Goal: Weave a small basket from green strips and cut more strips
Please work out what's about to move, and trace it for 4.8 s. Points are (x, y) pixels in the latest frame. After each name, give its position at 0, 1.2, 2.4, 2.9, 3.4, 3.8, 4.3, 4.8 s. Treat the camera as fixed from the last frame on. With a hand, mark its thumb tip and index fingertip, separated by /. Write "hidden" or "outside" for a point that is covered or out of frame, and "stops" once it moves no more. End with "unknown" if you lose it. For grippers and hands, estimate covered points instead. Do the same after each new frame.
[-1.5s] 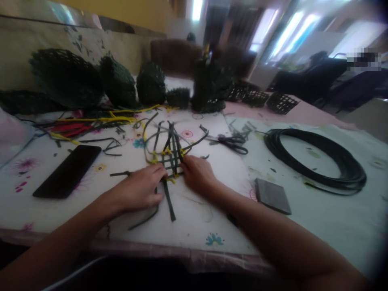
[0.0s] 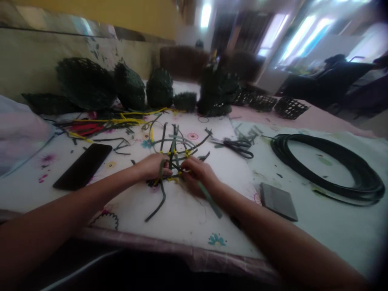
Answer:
partly woven green strip basket base with yellow ties: (173, 164) (173, 165) (170, 160) (164, 162) (162, 159) (161, 153) (163, 159) (173, 149)
left hand: (171, 173)/(165, 172) (165, 172)/(158, 174) (150, 161)/(151, 163) (131, 193)/(131, 193) (186, 189)/(186, 189) (162, 177)/(167, 184) (153, 209)/(167, 209) (136, 169)/(131, 161)
right hand: (187, 173)/(183, 172) (181, 173)/(181, 176) (185, 184)/(180, 170) (200, 160)/(195, 154) (200, 158)/(196, 152) (199, 156)/(195, 152) (191, 162)/(185, 154) (194, 167)/(190, 171)

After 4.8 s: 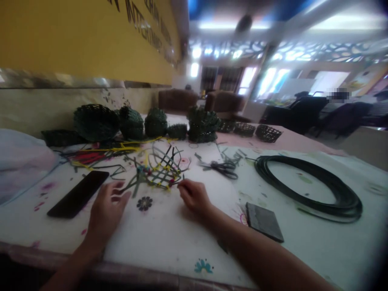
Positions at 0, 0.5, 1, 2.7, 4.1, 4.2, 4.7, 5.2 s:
partly woven green strip basket base with yellow ties: (162, 173) (156, 173) (159, 180) (165, 183) (166, 183) stops
left hand: (129, 193)/(125, 185) (154, 197)/(156, 183) (153, 194)/(157, 194) (159, 193)/(157, 198) (158, 190)/(148, 200) (159, 191)/(149, 201) (157, 197)/(157, 204) (155, 196)/(152, 202)
right hand: (181, 188)/(177, 193) (177, 190)/(171, 191) (170, 195)/(168, 182) (164, 197)/(165, 199) (165, 196)/(166, 199) (165, 195)/(166, 198) (165, 195)/(165, 199) (167, 205)/(169, 202)

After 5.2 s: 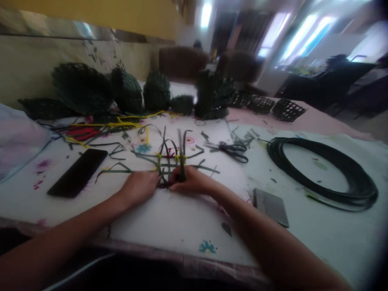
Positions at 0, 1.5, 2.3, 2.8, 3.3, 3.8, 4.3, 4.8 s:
partly woven green strip basket base with yellow ties: (170, 168) (173, 165) (172, 162) (159, 164) (159, 164) (164, 166) stops
left hand: (158, 178)/(155, 183) (179, 176)/(176, 179) (179, 175)/(180, 176) (140, 175)/(138, 172) (145, 185)/(153, 184) (142, 185)/(148, 186) (147, 177)/(144, 180) (150, 179)/(148, 179)
right hand: (171, 189)/(173, 186) (184, 175)/(183, 176) (185, 175)/(185, 175) (194, 182)/(201, 188) (174, 183)/(170, 171) (172, 183)/(167, 183) (167, 183)/(163, 183) (169, 183)/(162, 183)

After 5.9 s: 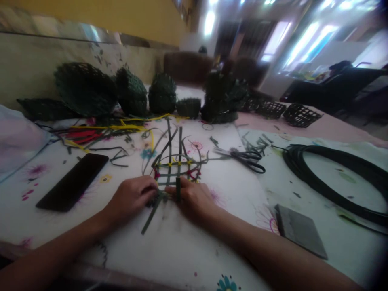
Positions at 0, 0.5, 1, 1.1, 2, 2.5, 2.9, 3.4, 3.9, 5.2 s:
partly woven green strip basket base with yellow ties: (173, 174) (173, 173) (173, 176) (174, 175) (174, 177) (172, 176) (173, 183) (177, 180) (175, 182) (182, 188)
left hand: (155, 189)/(157, 192) (159, 185)/(159, 187) (169, 195)/(167, 193) (169, 190)/(166, 192) (170, 183)/(163, 190) (169, 187)/(164, 189) (129, 189)/(139, 183) (164, 170)/(165, 165) (164, 169)/(167, 164) (164, 174)/(170, 163)
right hand: (176, 195)/(167, 194) (174, 193)/(170, 193) (179, 190)/(180, 196) (179, 189)/(182, 195) (184, 190)/(186, 193) (181, 190)/(181, 187) (210, 208)/(210, 217) (195, 176)/(196, 177) (199, 177)/(196, 176) (209, 169)/(206, 168)

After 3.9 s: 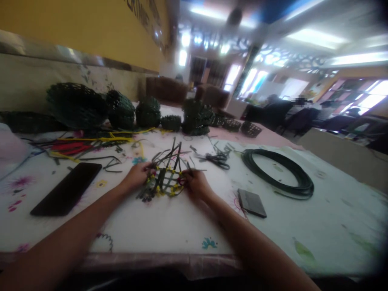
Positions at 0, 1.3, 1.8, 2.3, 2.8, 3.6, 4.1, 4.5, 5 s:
partly woven green strip basket base with yellow ties: (166, 181) (172, 183) (173, 186) (174, 191) (175, 191) (175, 191) (177, 192) (178, 187) (176, 176)
left hand: (157, 171)/(158, 168) (158, 174)/(161, 167) (155, 179)/(161, 172) (157, 184)/(163, 175) (156, 186)/(162, 178) (160, 183)/(164, 181) (160, 185)/(165, 180) unknown
right hand: (185, 176)/(182, 174) (192, 167)/(190, 166) (192, 169)/(189, 167) (186, 174)/(189, 178) (186, 174)/(191, 177) (185, 175)/(188, 180) (186, 176)/(188, 181) (188, 172)/(192, 177) (191, 165)/(190, 163)

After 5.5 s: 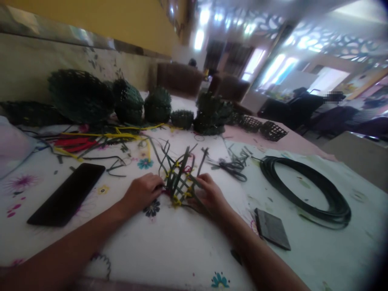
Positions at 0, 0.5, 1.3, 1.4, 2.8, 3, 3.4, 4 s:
partly woven green strip basket base with yellow ties: (179, 186) (184, 184) (174, 177) (174, 177) (177, 179) stops
left hand: (160, 186)/(161, 187) (164, 189)/(165, 192) (170, 192)/(166, 197) (169, 193)/(166, 197) (166, 198)/(171, 199) (166, 198)/(171, 200) (165, 199)/(168, 202) (167, 200)/(168, 199)
right hand: (188, 199)/(187, 178) (197, 212)/(209, 218) (180, 202)/(175, 203) (179, 203)/(175, 203) (181, 202)/(179, 204) stops

